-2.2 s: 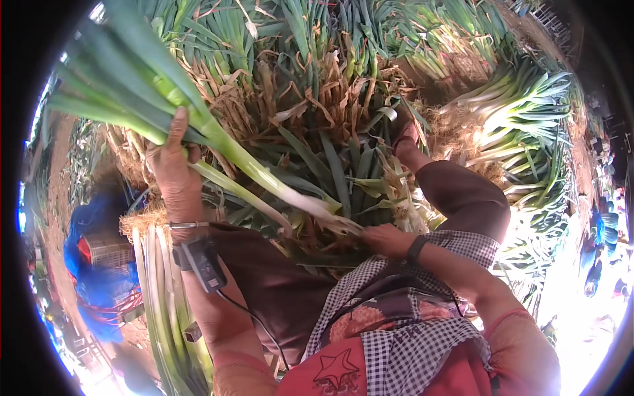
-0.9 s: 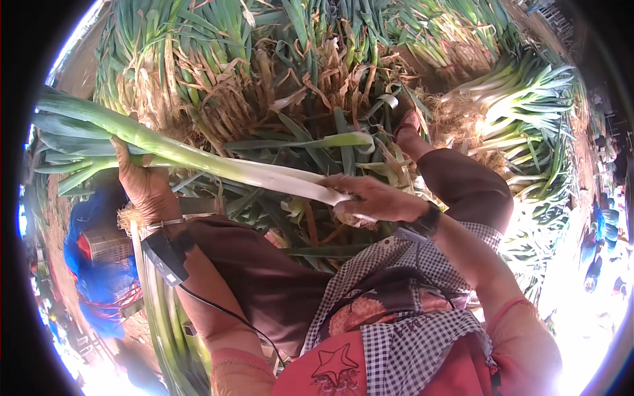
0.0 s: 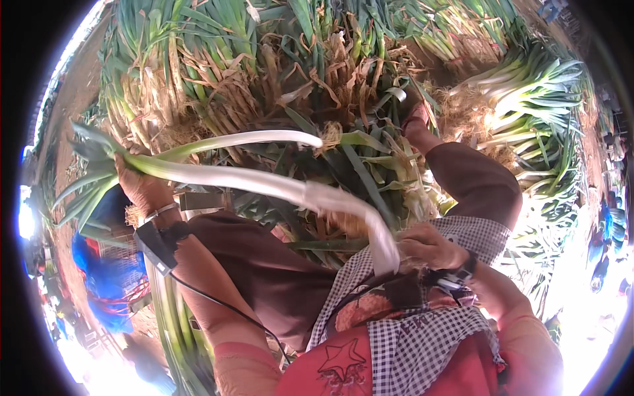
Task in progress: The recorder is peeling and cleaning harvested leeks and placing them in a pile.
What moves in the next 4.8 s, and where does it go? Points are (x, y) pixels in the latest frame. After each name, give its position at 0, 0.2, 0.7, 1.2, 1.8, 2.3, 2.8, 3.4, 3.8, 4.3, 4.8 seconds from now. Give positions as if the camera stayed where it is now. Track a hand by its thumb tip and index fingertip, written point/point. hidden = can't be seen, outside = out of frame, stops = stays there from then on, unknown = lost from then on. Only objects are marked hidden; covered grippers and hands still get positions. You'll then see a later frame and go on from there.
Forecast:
thick leek: (193, 174) (192, 165) (193, 175) (236, 159) (412, 146) (413, 205) (322, 41) (370, 92) (272, 112) (241, 114) (205, 130)
thin leek: (198, 147) (207, 151) (203, 160) (252, 138) (416, 116) (424, 173) (564, 174) hidden hidden hidden hidden
left hand: (116, 151)/(124, 145) (124, 147)/(129, 146) (123, 146)/(130, 145) (183, 117)/(192, 109) (389, 112)/(378, 94) (427, 183)/(428, 171) (332, 52)/(333, 37) outside (203, 49)/(201, 53) (194, 57)/(208, 57) (138, 64)/(129, 65)
right hand: (400, 249)/(402, 255) (399, 213)/(394, 189) (389, 241)/(395, 237) (294, 168)/(283, 140) (401, 125)/(391, 120) (427, 204)/(421, 197) (549, 202)/(560, 187) (480, 190)/(488, 154) (388, 243)/(392, 225) (388, 275)/(406, 258) (403, 251)/(406, 248)

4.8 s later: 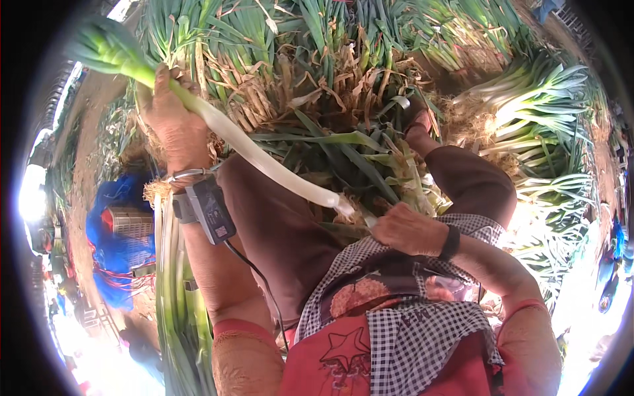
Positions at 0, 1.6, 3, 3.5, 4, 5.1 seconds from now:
thick leek: (213, 119) (206, 281) hidden hidden hidden hidden
leek with a long bent leaf: hidden hidden (379, 76) (384, 70) (350, 83) (310, 63)
left hand: (166, 66)/(158, 66) (186, 333)/(185, 326) (325, 128)/(331, 110) (308, 126)/(317, 114) (315, 114)/(316, 111) (322, 86)/(307, 71)
right hand: (385, 238)/(387, 235) (206, 201)/(202, 204) (334, 100)/(333, 104) (374, 88)/(376, 90) (341, 117)/(332, 118) (329, 157)/(325, 150)

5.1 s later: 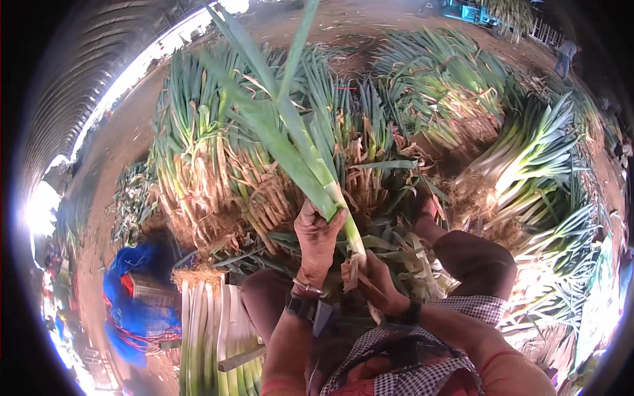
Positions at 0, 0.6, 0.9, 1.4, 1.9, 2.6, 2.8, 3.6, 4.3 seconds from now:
leek with a long bent leaf: (335, 196) (349, 201) (324, 204) (358, 235) (339, 219) (356, 198) (336, 211) (369, 197) (362, 203)
left hand: (344, 211)/(331, 198) (290, 231)/(279, 216) (302, 215)/(295, 198) (329, 219)/(317, 202) (333, 231)/(328, 229) (391, 292)/(390, 285) (321, 198)/(330, 192) (355, 228)/(355, 206) (362, 231)/(360, 229)
right hand: (351, 267)/(347, 260) (351, 254)/(358, 241) (341, 272)/(337, 257) (351, 276)/(353, 251) (369, 265)/(375, 258) (364, 264)/(362, 255) (356, 258)/(344, 251) (358, 283)/(356, 246) (358, 267)/(363, 247)

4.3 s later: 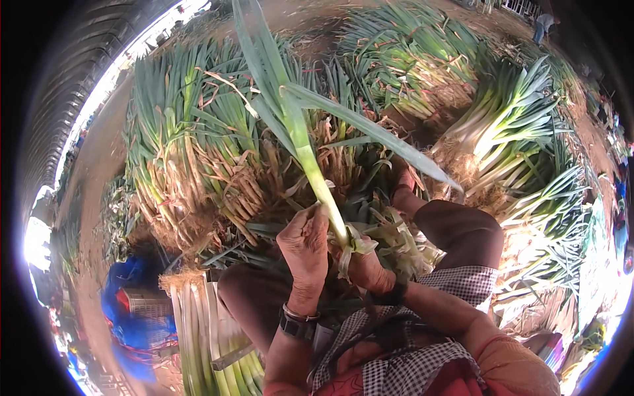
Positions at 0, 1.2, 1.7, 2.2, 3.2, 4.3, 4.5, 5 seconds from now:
leek with a long bent leaf: (317, 180) (265, 209) (246, 214) (226, 212) (225, 226) (214, 261) (209, 245) (509, 148)
left hand: (324, 210)/(322, 208) (246, 195)/(264, 181) (220, 185)/(238, 173) (191, 191)/(198, 185) (185, 204)/(189, 207) (185, 234)/(172, 225) (188, 217)/(175, 211) (489, 205)/(486, 181)
right hand: (330, 248)/(332, 226) (285, 217)/(283, 211) (268, 249)/(269, 228) (393, 290)/(397, 290) (347, 284)/(341, 278) (378, 306)/(375, 301) (419, 275)/(417, 269) (476, 217)/(476, 208)

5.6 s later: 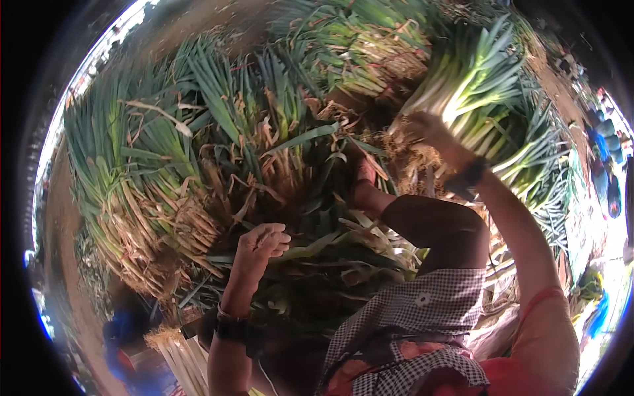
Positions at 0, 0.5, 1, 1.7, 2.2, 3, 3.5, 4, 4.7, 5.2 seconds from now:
leek with a drooping leaf: hidden (290, 143) (287, 135) (295, 148) (287, 145) (284, 258) (235, 184) (193, 253) (238, 273) (207, 287)
left hand: (277, 234)/(282, 229) (257, 255)/(262, 246) (245, 253)/(253, 245) (253, 256)/(259, 245) (260, 253)/(266, 243) (272, 224)/(291, 225) (278, 260)/(276, 248) (139, 220)/(151, 199) (179, 268)/(204, 245) (144, 278)/(157, 256)
right hand: (413, 123)/(407, 121) (287, 178)/(296, 179) (286, 182)/(288, 184) (289, 175)/(289, 172) (295, 199)/(296, 198) (299, 357)/(302, 359) (299, 288)/(293, 269) (296, 311)/(293, 295) (250, 284)/(240, 278) (256, 300)/(251, 285)

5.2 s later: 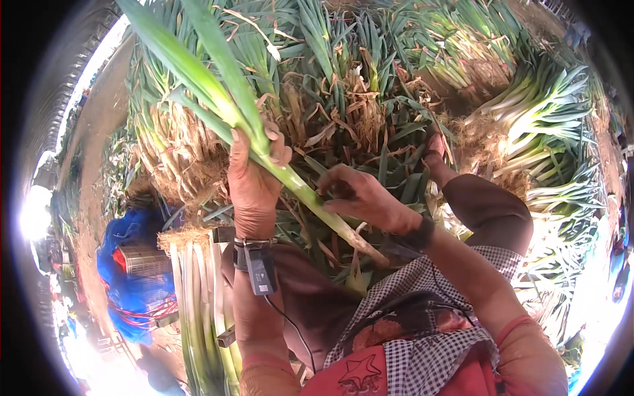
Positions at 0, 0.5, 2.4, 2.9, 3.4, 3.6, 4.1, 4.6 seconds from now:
leek with a drooping leaf: (287, 176) (263, 177) (253, 187) (250, 181) (242, 184) (234, 191) (243, 177) (233, 176)
left hand: (232, 130)/(257, 117) (259, 162)/(253, 153) (196, 150)/(209, 153) (189, 156)/(203, 159) (179, 163)/(188, 163) (161, 177)/(168, 177) (226, 161)/(203, 155) (179, 152)/(195, 137)
right hand: (329, 210)/(329, 192) (313, 228)/(307, 213) (324, 233)/(321, 221) (313, 209)/(317, 193) (319, 238)/(308, 228) (375, 231)/(369, 216) (287, 188)/(281, 169) (366, 253)/(369, 249)

